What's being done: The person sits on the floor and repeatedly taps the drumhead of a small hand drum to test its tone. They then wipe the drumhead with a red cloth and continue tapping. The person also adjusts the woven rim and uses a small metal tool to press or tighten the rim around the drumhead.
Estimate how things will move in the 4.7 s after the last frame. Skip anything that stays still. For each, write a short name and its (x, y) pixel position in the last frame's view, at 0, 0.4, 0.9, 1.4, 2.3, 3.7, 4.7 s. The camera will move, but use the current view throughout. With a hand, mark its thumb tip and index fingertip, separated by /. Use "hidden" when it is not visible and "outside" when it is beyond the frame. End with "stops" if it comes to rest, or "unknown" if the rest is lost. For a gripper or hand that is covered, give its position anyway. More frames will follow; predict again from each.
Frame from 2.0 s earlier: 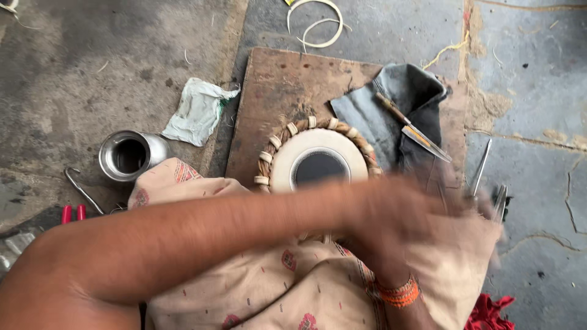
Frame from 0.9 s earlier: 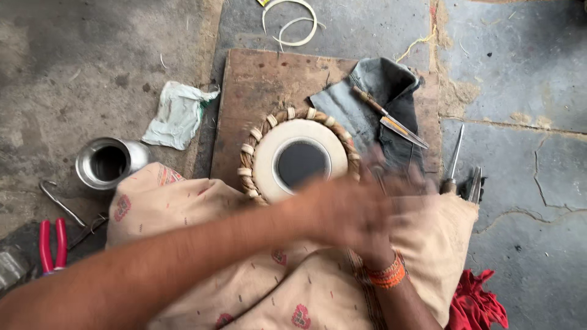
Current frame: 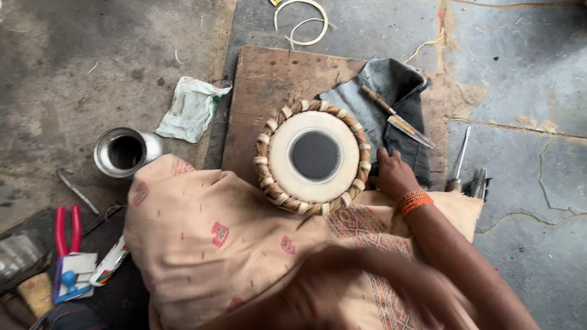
small hand drum with woven rim: (314, 158) (314, 158) (314, 158) (314, 158) (314, 158) (324, 159) (328, 162)
smooth dark stone: hidden (413, 162) (448, 265) (421, 274) (428, 177) (305, 209) hidden
left hand: (340, 235)/(336, 194) (283, 268)/(278, 209) (272, 325)/(263, 240) (299, 325)/(282, 226) outside/(391, 311) (308, 115)/(318, 109) (312, 115)/(323, 105)
right hand: (362, 179)/(376, 152) (410, 166)/(410, 150) (431, 263)/(441, 252) (410, 267)/(421, 259) (425, 154)/(421, 156) (308, 180)/(307, 166) (335, 160)/(327, 139)

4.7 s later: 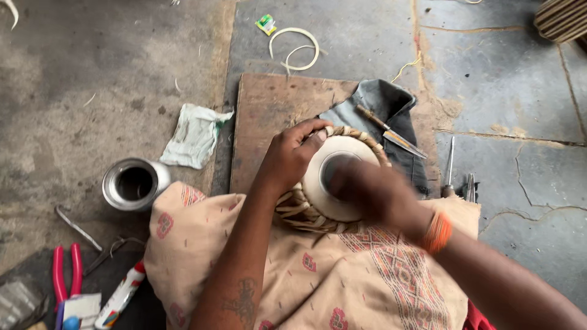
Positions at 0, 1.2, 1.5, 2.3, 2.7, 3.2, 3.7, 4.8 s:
smooth dark stone: hidden (323, 225) (320, 222) (342, 127) hidden hidden hidden hidden
left hand: (321, 136)/(327, 126) (320, 130)/(331, 127) (320, 132)/(331, 130) (310, 125)/(327, 125) stops
right hand: (348, 176)/(339, 157) (335, 198)/(325, 179) (317, 209)/(300, 184) (319, 158)/(313, 145) (312, 173)/(308, 154) (319, 164)/(314, 151) (325, 171)/(324, 161) (316, 186)/(303, 168)

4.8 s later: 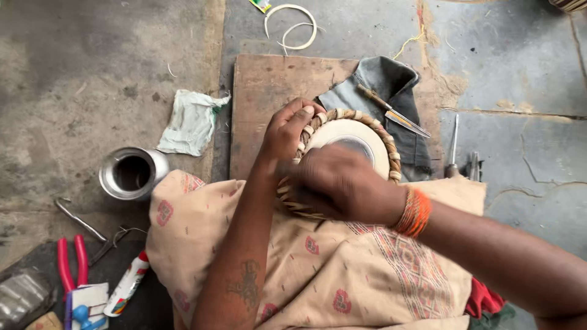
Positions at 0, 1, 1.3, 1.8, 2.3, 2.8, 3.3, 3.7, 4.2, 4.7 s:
small hand drum with woven rim: (343, 161) (338, 158) (337, 162) (339, 165) (338, 165) (335, 168) (342, 169) stops
smooth dark stone: hidden (339, 221) (352, 184) (374, 121) (376, 126) (377, 132) hidden hidden hidden hidden
left hand: (311, 109)/(322, 113) (324, 113)/(309, 109) (322, 120)/(330, 109) (321, 118)/(325, 108) (320, 122)/(322, 113) (324, 118)/(311, 115) (331, 124)/(309, 122) (332, 127)/(329, 121) (328, 122)/(324, 121) (320, 116)/(320, 117)
right hand: (318, 168)/(303, 150) (334, 188)/(333, 173) (331, 187)/(333, 174) (344, 154)/(346, 140) (332, 189)/(338, 177) (359, 134)/(354, 122) (336, 220)/(330, 199) (360, 161)/(355, 145) (341, 185)/(339, 173) (348, 154)/(350, 143)

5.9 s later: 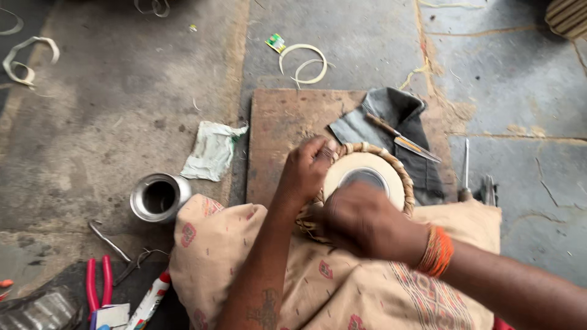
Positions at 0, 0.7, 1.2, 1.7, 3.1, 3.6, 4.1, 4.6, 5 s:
left hand: (332, 145)/(329, 142) (328, 143)/(329, 149) (330, 139)/(322, 147) (332, 144)/(345, 149) (326, 139)/(331, 145) (329, 151)/(339, 140) (334, 153)/(340, 140) (342, 153)/(351, 142) (334, 142)/(344, 143)
right hand: (342, 215)/(332, 200) (345, 213)/(333, 197) (349, 174)/(338, 150) (333, 212)/(319, 197) (357, 169)/(353, 157) (361, 207)/(351, 194) (371, 153)/(377, 129) (357, 233)/(341, 220) (363, 205)/(350, 197)

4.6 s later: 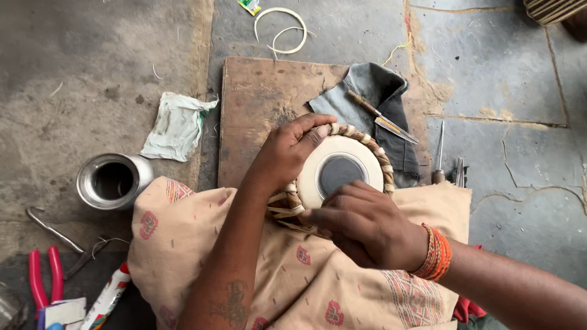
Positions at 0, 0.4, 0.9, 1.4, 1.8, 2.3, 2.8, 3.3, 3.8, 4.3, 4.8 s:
small hand drum with woven rim: (334, 178) (334, 180) (331, 180) (335, 179) (333, 182) (333, 178) (334, 179) (330, 174) (328, 172) (320, 170) (320, 176)
left hand: (323, 132)/(332, 121) (314, 120)/(325, 121) (315, 118)/(322, 121) (313, 121)/(318, 126) (311, 121)/(317, 124) (310, 123)/(315, 126) (309, 119)/(315, 121) (302, 116)/(305, 117) (335, 170)/(322, 153) (356, 169)/(343, 155) (333, 139)/(319, 136)
right hand: (337, 219)/(321, 205) (343, 188)/(330, 180) (354, 149)/(351, 136) (336, 196)/(317, 181) (326, 134)/(321, 120) (318, 197)/(321, 185) (314, 189)/(316, 177) (301, 170)/(303, 153) (357, 128)/(361, 92) (351, 144)/(342, 127) (354, 141)/(342, 127)

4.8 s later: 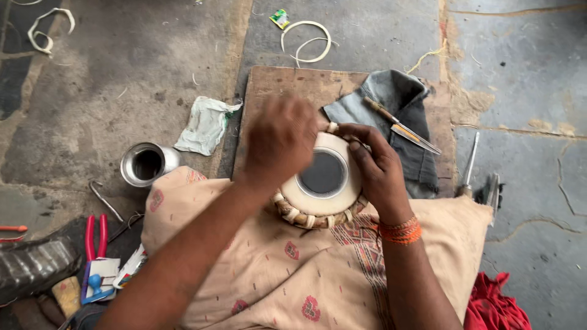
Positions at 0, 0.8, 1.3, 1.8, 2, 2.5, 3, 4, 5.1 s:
left hand: (330, 140)/(317, 137) (349, 177)/(339, 183) (328, 135)/(318, 143) (336, 157)/(325, 161) (340, 161)/(329, 164) (333, 138)/(322, 142) (343, 162)/(331, 163) (332, 160)/(314, 165) (321, 144)/(303, 148)
right hand: (354, 144)/(345, 130) (352, 142)/(343, 130) (353, 142)/(343, 130) (352, 141)/(342, 130) (352, 143)/(342, 131) (354, 143)/(345, 132) (352, 145)/(342, 132) (348, 144)/(338, 133) (344, 145)/(334, 135)

